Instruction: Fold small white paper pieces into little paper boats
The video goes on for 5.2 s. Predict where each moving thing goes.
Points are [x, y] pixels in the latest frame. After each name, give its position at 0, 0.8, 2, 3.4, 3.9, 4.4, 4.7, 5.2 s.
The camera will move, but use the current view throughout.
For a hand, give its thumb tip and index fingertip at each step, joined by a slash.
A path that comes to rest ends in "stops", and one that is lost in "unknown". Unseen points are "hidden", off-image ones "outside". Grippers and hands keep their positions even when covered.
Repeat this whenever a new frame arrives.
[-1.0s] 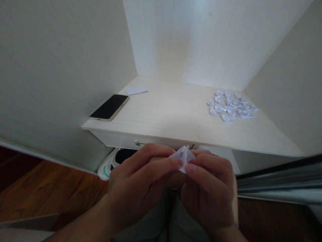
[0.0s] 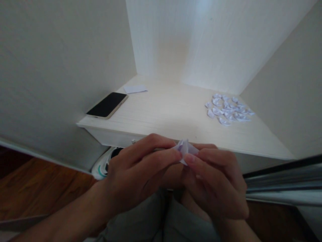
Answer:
small white folded paper boat: [186, 150] [185, 158] [180, 156] [181, 146] [180, 141] [180, 145] [179, 149] [175, 157]
left hand: [169, 162]/[183, 161] [167, 165]/[182, 171] [169, 161]/[174, 164] unknown
right hand: [189, 160]/[183, 162] [187, 174]/[182, 174] [188, 165]/[183, 167] [189, 159]/[181, 162] [184, 155]/[179, 154] [186, 157]/[178, 159] [188, 161]/[179, 168] [181, 166]/[175, 173]

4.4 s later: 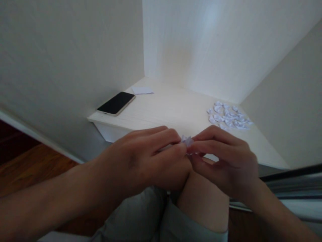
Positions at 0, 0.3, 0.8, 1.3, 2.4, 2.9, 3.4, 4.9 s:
small white folded paper boat: [187, 143] [186, 146] [183, 151] [185, 136] [197, 151] [203, 150] [198, 146] [190, 147]
left hand: [173, 154]/[182, 155] [175, 155]/[184, 159] [177, 152]/[179, 161] [178, 138]/[180, 144] [185, 156]/[191, 161] [185, 159]/[194, 165] [185, 164]/[205, 158] unknown
right hand: [191, 154]/[185, 154] [193, 157]/[186, 161] [188, 160]/[184, 164] [187, 142]/[183, 129] [211, 169]/[203, 178] [210, 172]/[196, 186] [208, 163]/[206, 156] [189, 138]/[185, 144]

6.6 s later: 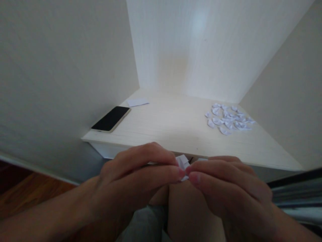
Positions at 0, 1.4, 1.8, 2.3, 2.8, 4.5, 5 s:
small white folded paper boat: [183, 165] [187, 156] [186, 158] [182, 162] [180, 168] [177, 154] [174, 158]
left hand: [169, 184]/[188, 179] [190, 153]/[190, 167] [183, 157]/[192, 163] [177, 163]/[177, 172] [164, 172]/[177, 177] [173, 165]/[174, 164] [176, 149]/[176, 155]
right hand: [197, 190]/[183, 191] [188, 164]/[187, 154] [189, 167]/[187, 161] [186, 169]/[186, 166] [194, 172]/[186, 183] [178, 153]/[173, 156] [182, 155]/[177, 163]

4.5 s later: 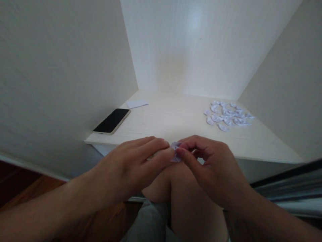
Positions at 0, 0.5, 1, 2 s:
left hand: [171, 161]/[173, 161] [175, 146]/[175, 152] [177, 147]/[177, 152] [180, 149]/[184, 150]
right hand: [176, 150]/[172, 153] [181, 152]/[176, 159] [186, 157]/[181, 159] [182, 151]/[179, 147]

